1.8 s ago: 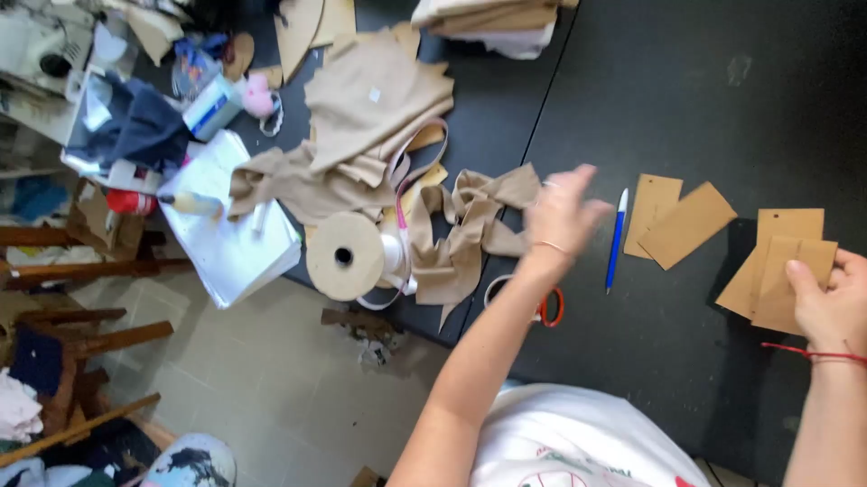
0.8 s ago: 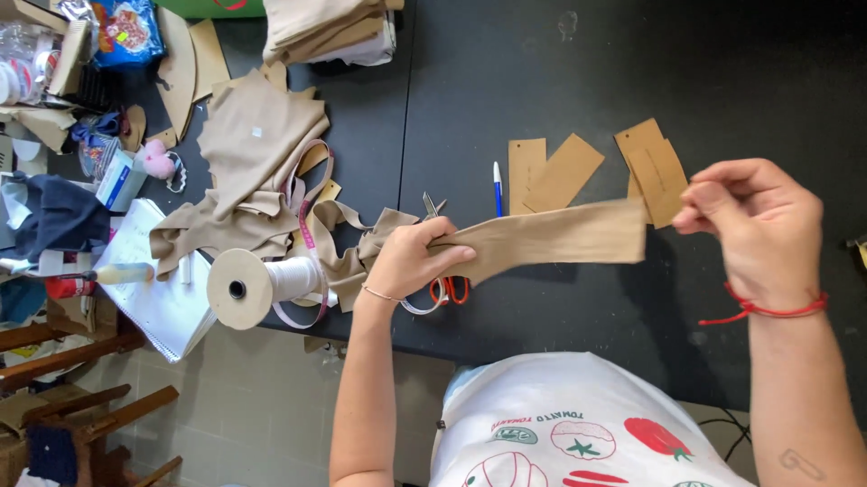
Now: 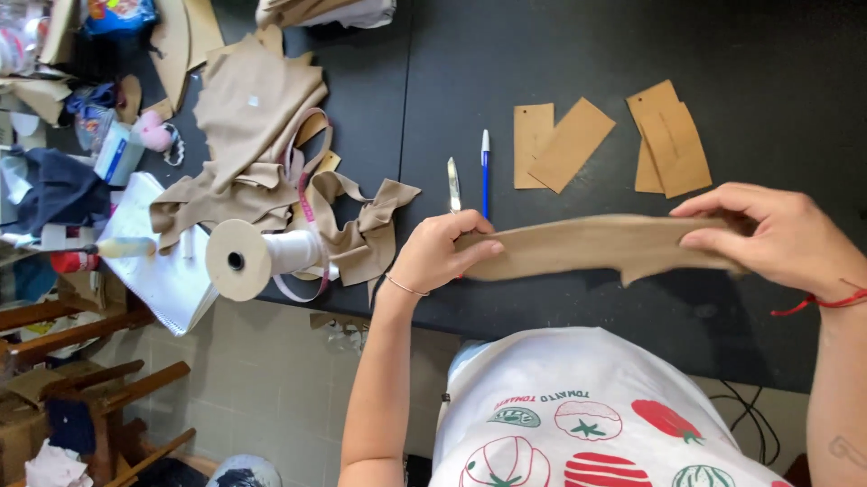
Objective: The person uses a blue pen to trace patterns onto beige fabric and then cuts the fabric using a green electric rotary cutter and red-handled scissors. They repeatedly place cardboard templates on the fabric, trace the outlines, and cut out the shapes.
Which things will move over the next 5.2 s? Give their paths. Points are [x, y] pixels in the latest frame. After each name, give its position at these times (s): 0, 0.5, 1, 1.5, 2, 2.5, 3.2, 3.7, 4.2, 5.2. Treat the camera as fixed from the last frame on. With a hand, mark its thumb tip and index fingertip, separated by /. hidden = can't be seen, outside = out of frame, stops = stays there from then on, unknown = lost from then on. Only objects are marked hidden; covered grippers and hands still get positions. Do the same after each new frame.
long beige fabric scrap: [596, 246] [618, 252] [626, 254] [627, 254] [647, 252] [689, 245] [577, 217] [563, 197] [564, 202] [560, 193]
left hand: [499, 246]/[488, 244] [479, 274]/[492, 284] [511, 234]/[511, 234] [524, 224]/[518, 228] [522, 234]/[519, 238] [525, 214]/[530, 215] [580, 318]/[570, 306] [576, 294]/[572, 289] [568, 283]/[534, 251] [626, 317]/[604, 259]
right hand: [686, 242]/[677, 221] [738, 302]/[742, 304] [737, 266]/[752, 260] [737, 271]/[752, 270] [787, 276]/[797, 276] outside [658, 328]/[655, 324] [635, 290]/[630, 287] [627, 259]/[624, 236] [666, 203]/[660, 198]

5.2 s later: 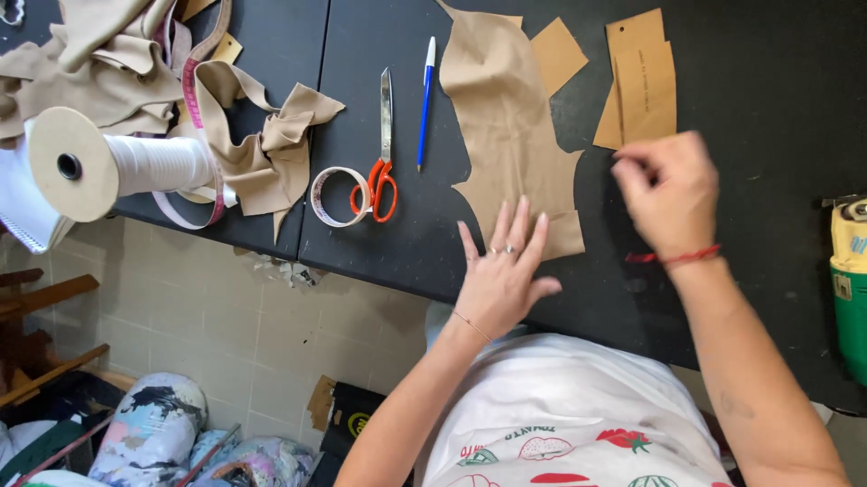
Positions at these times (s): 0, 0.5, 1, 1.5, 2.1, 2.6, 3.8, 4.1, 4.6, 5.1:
curved cardboard template: [646, 92] [717, 109] [738, 144] [773, 137] stops
wide cardboard template with hole: [634, 34] [724, 41] [677, 126] [684, 122] [700, 123] [700, 123] [682, 126] [552, 243] [530, 240] [538, 239]
narrow cardboard template with hole: [608, 119] [608, 119] [608, 119] [608, 119] [546, 249] [535, 243] [534, 238] hidden hidden hidden
rectangular cardboard template: [557, 55] [557, 55] [589, 35] [581, 2] [570, 53] stops
left hand: [558, 287]/[546, 220] [558, 53]/[551, 32] [570, 39]/[575, 16] [630, 92]/[636, 12] [511, 251]/[499, 251] [482, 262]/[468, 262] [547, 266]/[564, 253] [550, 297]/[553, 296] [547, 276]/[563, 257] [546, 271]/[559, 252]
right hand: [627, 163]/[621, 155] [710, 132]/[714, 144] [753, 157]/[756, 161] [680, 156]/[736, 123] [585, 218]/[584, 203] [565, 225]/[556, 218] [692, 151]/[711, 135] [578, 228]/[577, 214] [553, 227]/[548, 215] [584, 223]/[590, 204]

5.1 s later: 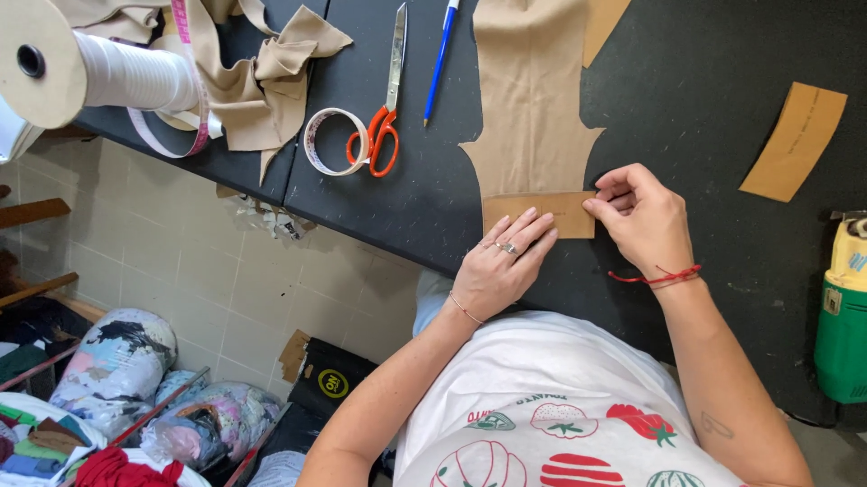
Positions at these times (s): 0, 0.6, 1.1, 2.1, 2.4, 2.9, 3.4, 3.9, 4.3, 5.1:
blue pen with white cap: [440, 58] [440, 58] [547, 133] [663, 198] [668, 202] [709, 237] stops
green electric rotary cutter: [845, 298] [845, 298] [845, 298] [845, 298] [845, 298] [845, 298] outside [700, 233] [682, 194] [679, 190]
wide cardboard template with hole: [539, 215] [508, 211] [532, 214] [544, 215] [546, 215] [567, 217] [669, 82] stops
left hand: [543, 250]/[561, 231] [539, 251]/[555, 231] [523, 244]/[538, 228] [529, 242]/[550, 232] [545, 234]/[549, 233] [583, 253]/[581, 255] [546, 253]/[558, 240] [538, 253]/[564, 237] [535, 252]/[559, 240] [532, 251]/[556, 241]
right hand: [589, 205]/[599, 185] [480, 137]/[491, 139] [483, 144]/[484, 125] [599, 193]/[602, 191] [606, 194]/[608, 194] [717, 263]/[748, 268] [846, 316]/outside [701, 286]/[695, 220] [696, 240]/[667, 184] [693, 234]/[665, 178]

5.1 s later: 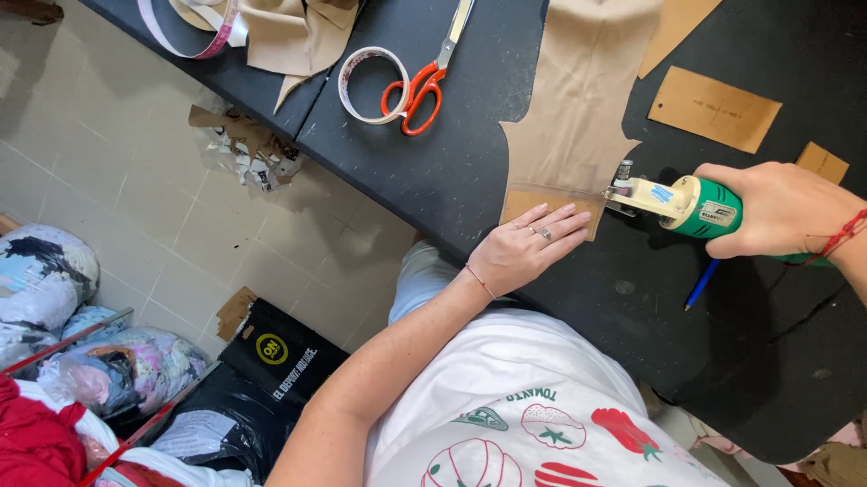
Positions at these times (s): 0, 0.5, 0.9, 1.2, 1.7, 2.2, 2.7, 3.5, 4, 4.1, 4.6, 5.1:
small rectangular beige fabric piece: hidden hidden hidden hidden hidden hidden hidden [566, 212] [561, 215] [566, 224] [379, 114] [348, 35]
red-handled scissors: [439, 65] [439, 65] [439, 65] [439, 65] [439, 65] [439, 65] [439, 65] [439, 65] [439, 65] [439, 65] [445, 54] [493, 121]
green electric rotary cutter: [707, 208] [683, 197] [653, 189] [643, 186] [616, 181] [595, 177] [567, 181] [791, 358] stops
narrow cardboard template with hole: [553, 212] [553, 211] [549, 212] [550, 211] [549, 212] [551, 212] [546, 215] [614, 216] [650, 157] stops
left hand: [559, 237]/[586, 231] [559, 237]/[583, 233] [561, 237]/[585, 230] [560, 237]/[585, 228] [561, 235]/[585, 224] [559, 232]/[585, 226] [556, 237]/[587, 229] [653, 269]/[648, 266] [542, 200]/[571, 191] [582, 190]/[577, 196] [364, 98]/[367, 74] [334, 17]/outside
right hand: [712, 252]/[695, 194] [696, 240]/[676, 189] [670, 232]/[660, 184] [661, 230]/[641, 177] [634, 223]/[614, 170] [612, 218]/[586, 166] [580, 220]/[567, 167] [737, 346]/[820, 367] [772, 330]/[831, 338] [728, 288]/[766, 275] [405, 90]/[397, 47] [467, 154]/[482, 131]

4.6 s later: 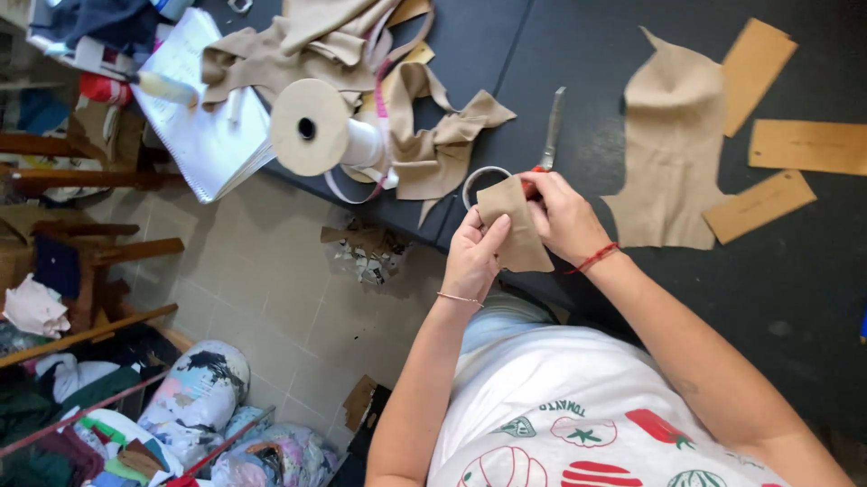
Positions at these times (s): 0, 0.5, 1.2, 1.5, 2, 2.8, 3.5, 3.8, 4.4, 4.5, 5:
small rectangular beige fabric piece: [515, 225] [494, 182] [545, 136] [571, 148] [586, 148] [617, 171] [626, 187] [625, 186] [697, 228] [715, 238] [819, 251]
red-handled scissors: [545, 165] [593, 203] [654, 290] [647, 271] [639, 267] [665, 253] [679, 243] [667, 245] [763, 281] [789, 298] outside
left hand: [506, 218]/[504, 201] [490, 177]/[489, 157] [541, 133]/[542, 102] [574, 154]/[573, 115] [592, 158]/[589, 117] [641, 185]/[634, 148] [641, 212]/[643, 172] [653, 214]/[648, 182] [740, 249]/[743, 212] [764, 236]/[763, 206] [821, 195]/[844, 175]
right hand: [530, 203]/[520, 177] [589, 239]/[594, 217] [700, 337]/[630, 320] [710, 315]/[613, 296] [642, 310]/[613, 288] [726, 295]/[633, 264] [750, 313]/[643, 260] [720, 289]/[642, 271] [749, 318]/[743, 283] [755, 321]/[768, 308] outside

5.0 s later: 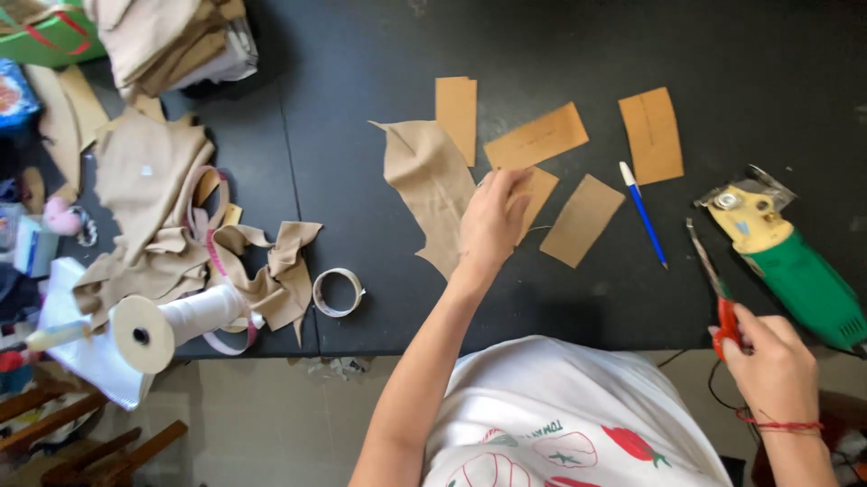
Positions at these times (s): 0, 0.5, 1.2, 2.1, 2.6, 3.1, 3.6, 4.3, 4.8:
long beige fabric scrap: [431, 189] [434, 196] [421, 251] [428, 259] [417, 262] stops
red-handled scissors: [722, 298] [722, 278] stops
small cardboard template with hole: hidden hidden [444, 174] [444, 174] [444, 174] [444, 174] [444, 174] [451, 157] [464, 303]
rectangular cardboard template: [457, 118] [457, 118] [457, 118] [457, 118] [457, 118] [455, 163] [511, 57] [521, 87] [521, 87]
rectangular cardboard template with writing: hidden hidden hidden hidden hidden [427, 143] [373, 105] [360, 173] [392, 278]
left hand: [524, 196]/[527, 175] [458, 270]/[453, 276] [434, 332]/[426, 326] [429, 327]/[405, 298] [429, 316]/[424, 318] [415, 167]/[414, 169] [335, 94]/[328, 95] [333, 206]/[317, 206] [369, 305]/[365, 301]
right hand: [722, 334]/[731, 308] [564, 263]/[548, 244] [483, 310]/[479, 304] [481, 291]/[486, 275] [473, 279]/[478, 263] [463, 190]/[472, 157] [500, 74]/[523, 22] [459, 165]/[459, 151] [454, 291]/[451, 291]

